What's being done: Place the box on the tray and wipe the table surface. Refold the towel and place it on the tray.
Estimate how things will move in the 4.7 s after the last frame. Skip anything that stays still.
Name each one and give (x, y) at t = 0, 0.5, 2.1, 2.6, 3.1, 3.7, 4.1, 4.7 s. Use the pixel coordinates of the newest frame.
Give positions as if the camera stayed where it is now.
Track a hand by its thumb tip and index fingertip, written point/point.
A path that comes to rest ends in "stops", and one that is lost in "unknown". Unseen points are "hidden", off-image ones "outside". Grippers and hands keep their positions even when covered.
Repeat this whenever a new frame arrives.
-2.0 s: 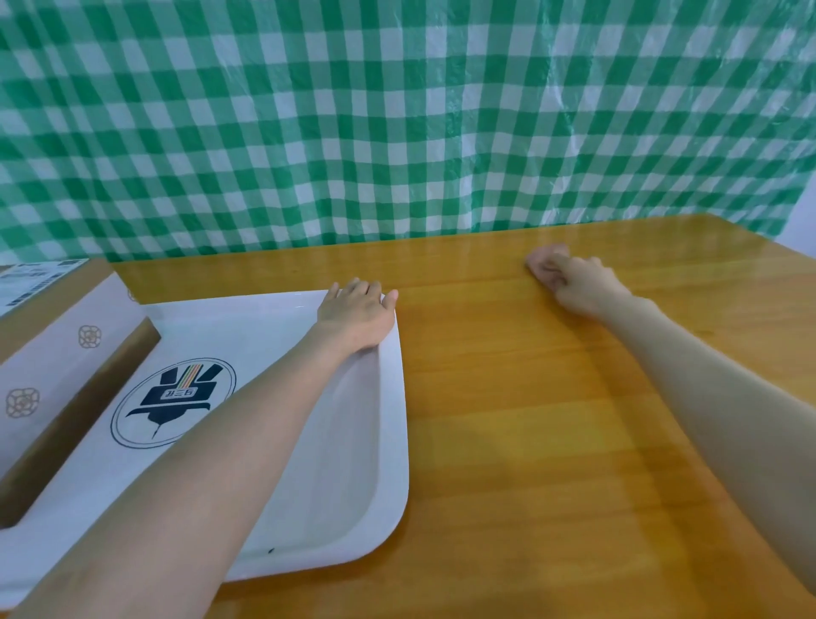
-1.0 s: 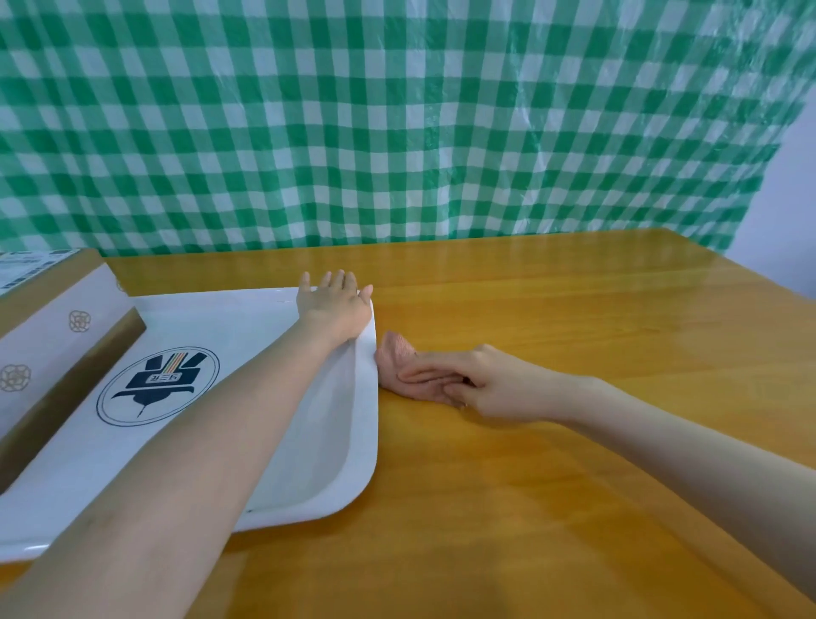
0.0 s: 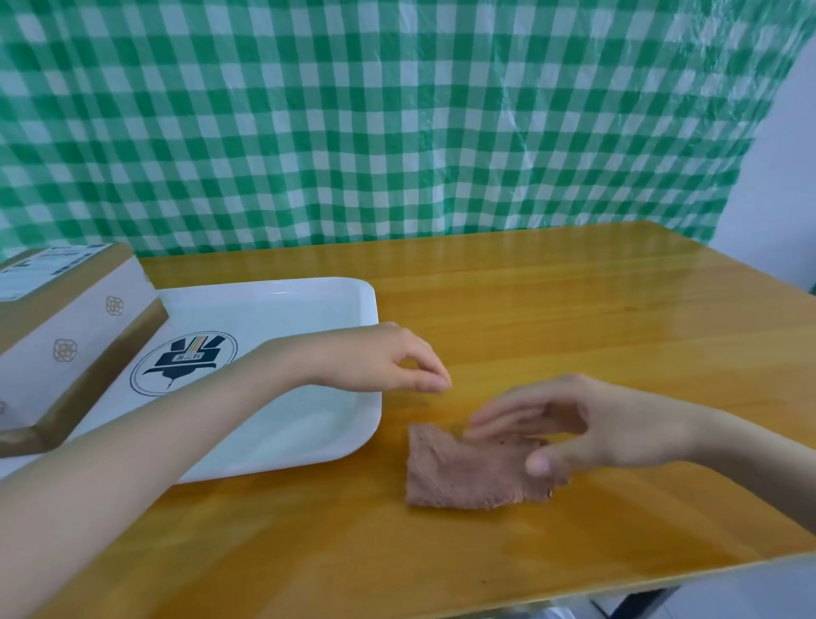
pinkish-brown towel: (474, 470) (485, 471) (486, 193) (460, 122) (434, 195) (390, 180) (382, 125) (375, 128)
left hand: (448, 384)/(455, 387) (447, 450)/(455, 436) (402, 159)/(413, 136) (400, 192)/(416, 209) (352, 216)/(360, 176) (366, 21)/outside outside outside
right hand: (518, 464)/(470, 427) (496, 440)/(489, 433) outside unknown

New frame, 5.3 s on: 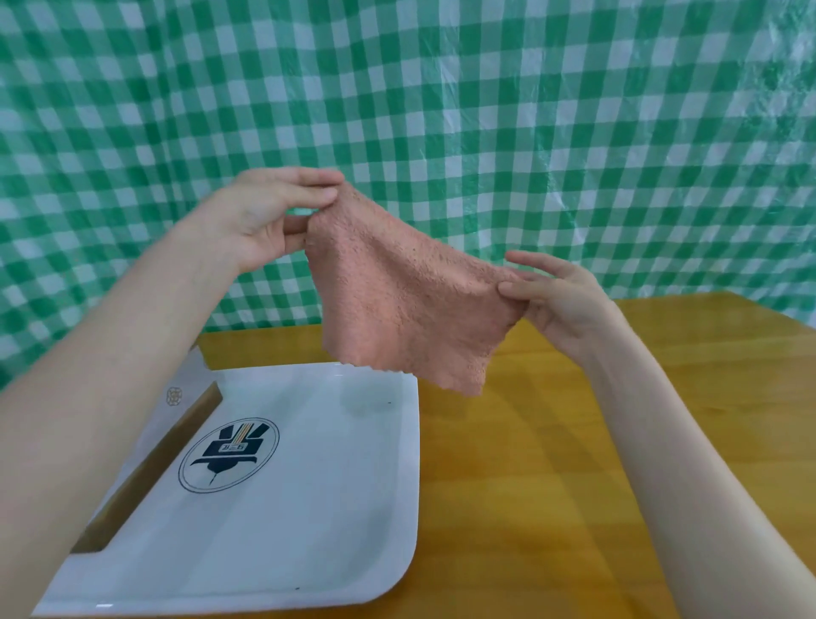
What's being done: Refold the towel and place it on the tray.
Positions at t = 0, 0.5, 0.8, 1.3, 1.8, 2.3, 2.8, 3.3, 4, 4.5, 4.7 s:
pinkish-brown towel: (405, 296) (411, 324) (427, 315) (421, 333) (418, 324) (427, 329) (422, 322) (431, 345) (444, 359) (463, 351) (460, 358)
left hand: (338, 199)/(349, 178) (331, 250)/(334, 232) (334, 260)/(331, 233) (339, 274)/(336, 246) (334, 281)/(329, 253) (333, 285)/(333, 270) (316, 265)/(318, 261) (335, 283)/(332, 282) (433, 292)/(436, 290) (411, 310)/(421, 280) (422, 325)/(422, 303)
right hand: (497, 287)/(500, 254) (525, 265)/(531, 241) (529, 273)/(537, 207) (544, 279)/(522, 262) (524, 294)/(528, 253) (529, 261)/(518, 241) (534, 250)/(520, 245) (522, 274)/(523, 268) (442, 275)/(443, 280) (469, 295)/(450, 273) (471, 290)/(456, 268)

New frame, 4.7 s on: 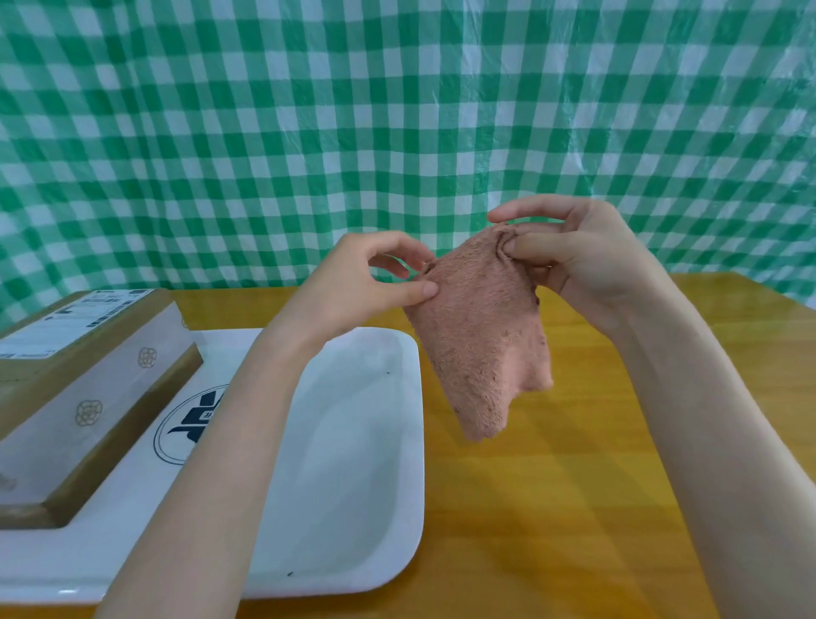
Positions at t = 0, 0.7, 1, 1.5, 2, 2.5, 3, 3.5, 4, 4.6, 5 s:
pinkish-brown towel: (482, 327) (509, 336) (510, 331) (503, 350) (486, 330) (467, 333) (467, 322) (460, 332) (452, 335) (472, 330) (492, 324)
left hand: (440, 288)/(441, 262) (454, 338)/(461, 311) (465, 350)/(466, 310) (484, 334)/(487, 328) (434, 275)/(431, 278) (424, 269)/(415, 281) (429, 277)/(421, 256) (438, 285)/(432, 254) (438, 291)/(434, 263) (440, 288)/(428, 263) (461, 278)/(454, 268)
right hand: (500, 250)/(487, 222) (523, 281)/(512, 220) (529, 270)/(521, 226) (523, 274)/(506, 249) (538, 269)/(517, 262) (507, 258)/(508, 260) (523, 257)/(525, 260) (527, 297)/(527, 284) (521, 314)/(501, 302) (524, 270)/(508, 267) (548, 268)/(525, 248)

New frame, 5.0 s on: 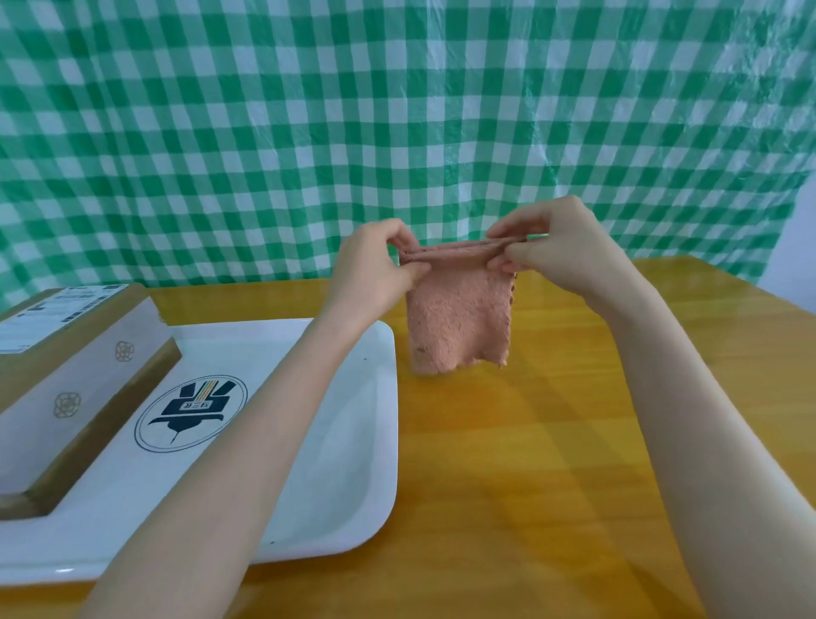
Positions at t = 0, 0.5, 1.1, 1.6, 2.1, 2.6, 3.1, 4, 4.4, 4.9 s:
pinkish-brown towel: (459, 306) (477, 411) (490, 445) (492, 450) (461, 407) (302, 366) (286, 451) (284, 458) (277, 476) (277, 459)
left hand: (428, 264)/(421, 255) (458, 438)/(442, 427) (456, 408)/(448, 405) (459, 432)/(456, 406) (429, 408)/(439, 384) (262, 361)/(271, 358) (251, 449)/(250, 444) (254, 439)/(255, 451) (247, 512)/(250, 509) (231, 466)/(279, 407)
right hand: (508, 252)/(487, 234) (531, 439)/(511, 428) (507, 412)/(507, 409) (504, 435)/(497, 414) (484, 404)/(462, 377) (333, 355)/(324, 348) (330, 433)/(326, 440) (327, 411)/(325, 424) (319, 492)/(332, 513) (318, 480)/(294, 411)

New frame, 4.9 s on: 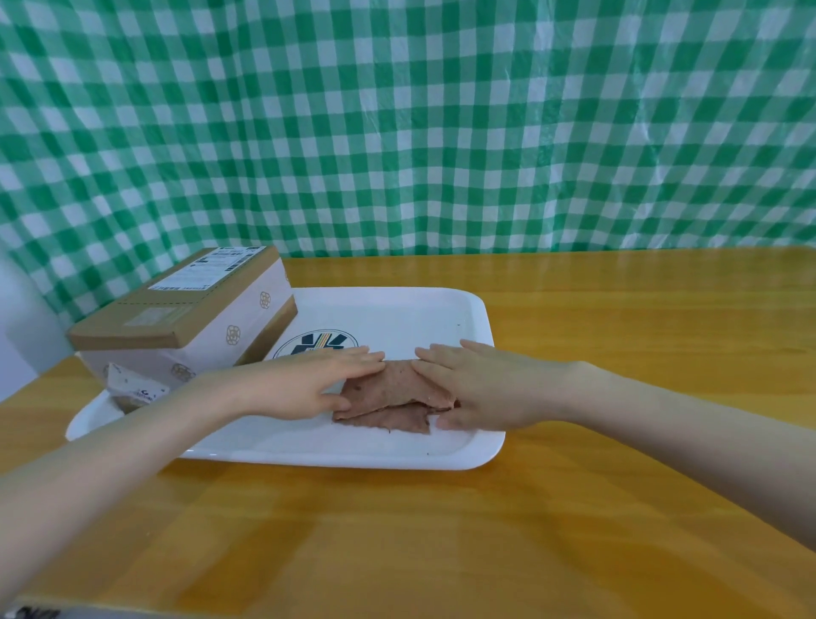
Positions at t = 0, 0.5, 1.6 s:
left hand: (355, 398)/(392, 354) (369, 394)/(377, 389) (402, 331)/(410, 285)
right hand: (431, 414)/(406, 357) (418, 387)/(425, 399) (465, 346)/(465, 296)

